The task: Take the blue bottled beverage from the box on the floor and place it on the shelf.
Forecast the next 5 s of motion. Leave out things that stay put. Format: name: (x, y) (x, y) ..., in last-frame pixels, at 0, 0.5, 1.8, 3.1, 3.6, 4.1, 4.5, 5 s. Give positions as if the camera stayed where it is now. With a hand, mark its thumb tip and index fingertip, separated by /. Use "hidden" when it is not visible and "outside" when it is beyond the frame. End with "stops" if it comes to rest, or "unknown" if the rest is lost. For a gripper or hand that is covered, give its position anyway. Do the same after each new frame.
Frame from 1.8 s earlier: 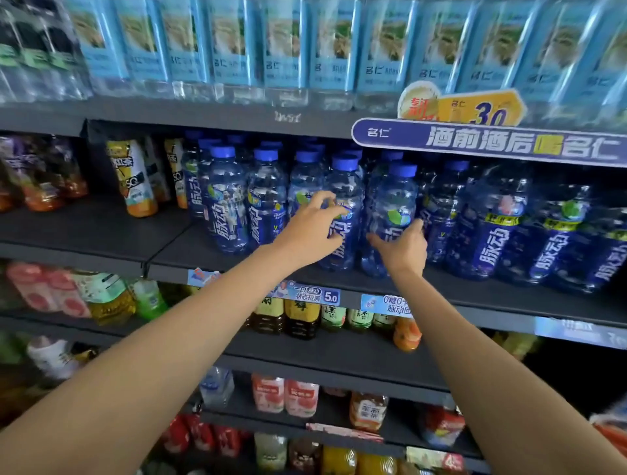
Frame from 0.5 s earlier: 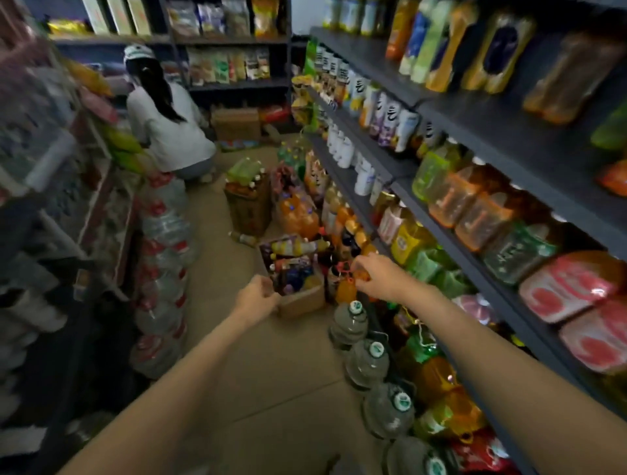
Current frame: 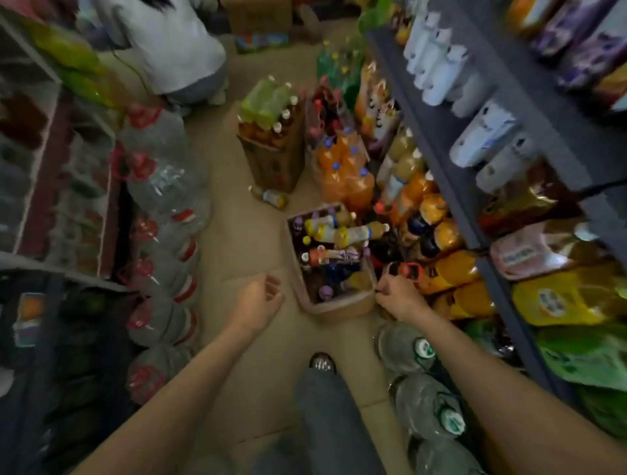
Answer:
blue drink bottle: hidden (330, 265) (329, 267) (393, 225) hidden hidden hidden hidden
blue drink bottle: hidden hidden (351, 256) (428, 240) hidden hidden hidden hidden
purple iced tea bottle: (335, 256) (335, 256) (345, 265) (326, 270) stops
left hand: (278, 294)/(276, 287) (321, 275)/(316, 273) (332, 277)/(334, 257) (409, 242)/(398, 214) unknown
right hand: (376, 293)/(377, 289) (343, 275)/(352, 269) (348, 261)/(357, 255) (428, 243)/(450, 225) unknown

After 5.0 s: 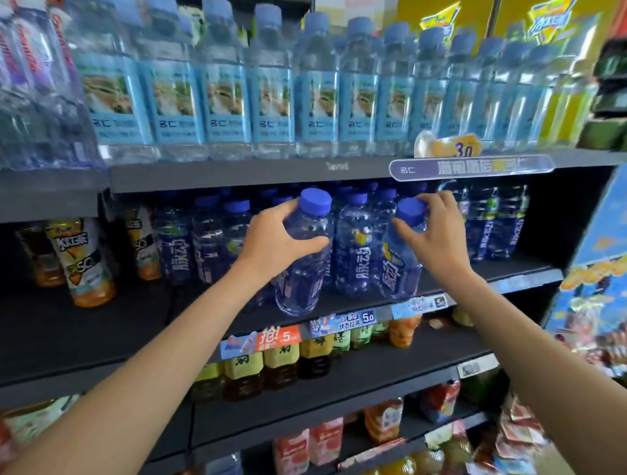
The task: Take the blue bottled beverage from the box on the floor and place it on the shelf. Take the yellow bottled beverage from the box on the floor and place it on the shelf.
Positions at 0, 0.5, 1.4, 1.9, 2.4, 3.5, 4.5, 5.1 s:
blue drink bottle: (304, 253) (407, 243) (479, 229) (448, 230) (462, 240) hidden hidden hidden
blue drink bottle: (403, 250) (418, 234) (405, 234) (405, 234) (405, 234) hidden hidden hidden
left hand: (328, 239)/(314, 199) (409, 228)/(386, 202) (472, 209)/(454, 183) (407, 273)/(415, 246) (299, 361)/(288, 334) unknown
right hand: (395, 216)/(415, 198) (411, 229)/(427, 200) (448, 253)/(457, 234) (437, 247)/(451, 223) (333, 288)/(321, 270) unknown

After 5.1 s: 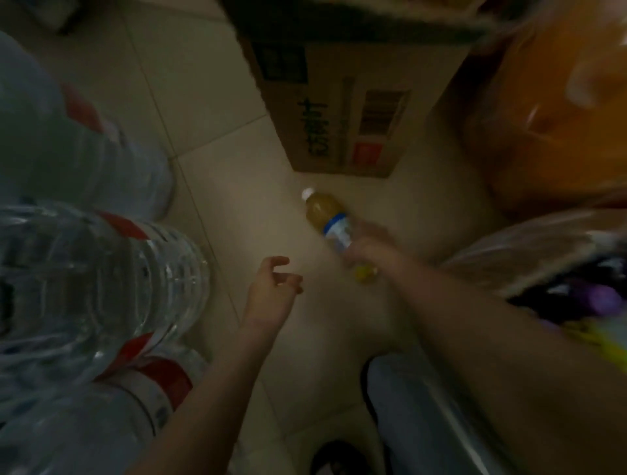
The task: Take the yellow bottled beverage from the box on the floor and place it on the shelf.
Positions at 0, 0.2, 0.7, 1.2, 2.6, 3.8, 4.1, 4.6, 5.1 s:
yellow drink bottle with white cap: (339, 233) (377, 266) outside hidden hidden hidden hidden hidden hidden
left hand: (292, 274)/(290, 259) (329, 266)/(308, 267) unknown
right hand: (343, 250)/(352, 231) (370, 316)/(373, 293) outside unknown

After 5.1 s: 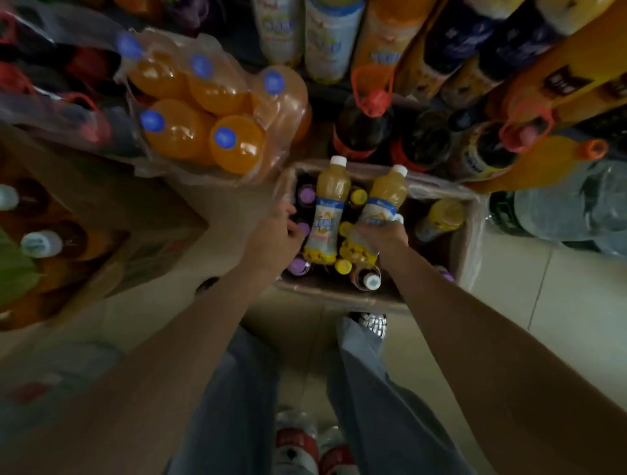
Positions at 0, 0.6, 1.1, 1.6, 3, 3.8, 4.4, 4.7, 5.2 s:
yellow drink bottle with white cap: (376, 217) (247, 223) (160, 170) hidden hidden hidden hidden hidden hidden
yellow drink bottle with white cap: (327, 212) (326, 212) (279, 133) hidden hidden hidden hidden hidden hidden
left hand: (294, 227)/(289, 212) (270, 227)/(259, 213) (199, 171)/(184, 140) unknown
right hand: (350, 223)/(369, 227) (307, 217)/(335, 217) (277, 181)/(277, 142) unknown

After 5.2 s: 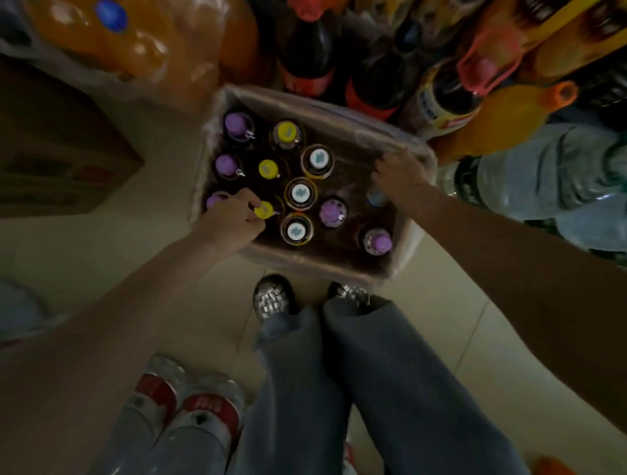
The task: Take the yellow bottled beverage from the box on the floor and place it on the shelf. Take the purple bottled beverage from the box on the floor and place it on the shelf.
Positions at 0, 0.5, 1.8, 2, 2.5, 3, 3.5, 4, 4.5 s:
yellow drink bottle with white cap: (384, 188) outside hidden hidden hidden hidden hidden hidden hidden
purple iced tea bottle: (376, 241) (376, 241) (376, 241) (376, 241) (376, 241) (376, 241) (376, 241) (374, 236) (320, 130)
left hand: (257, 223)/(257, 210) outside/(312, 113) unknown

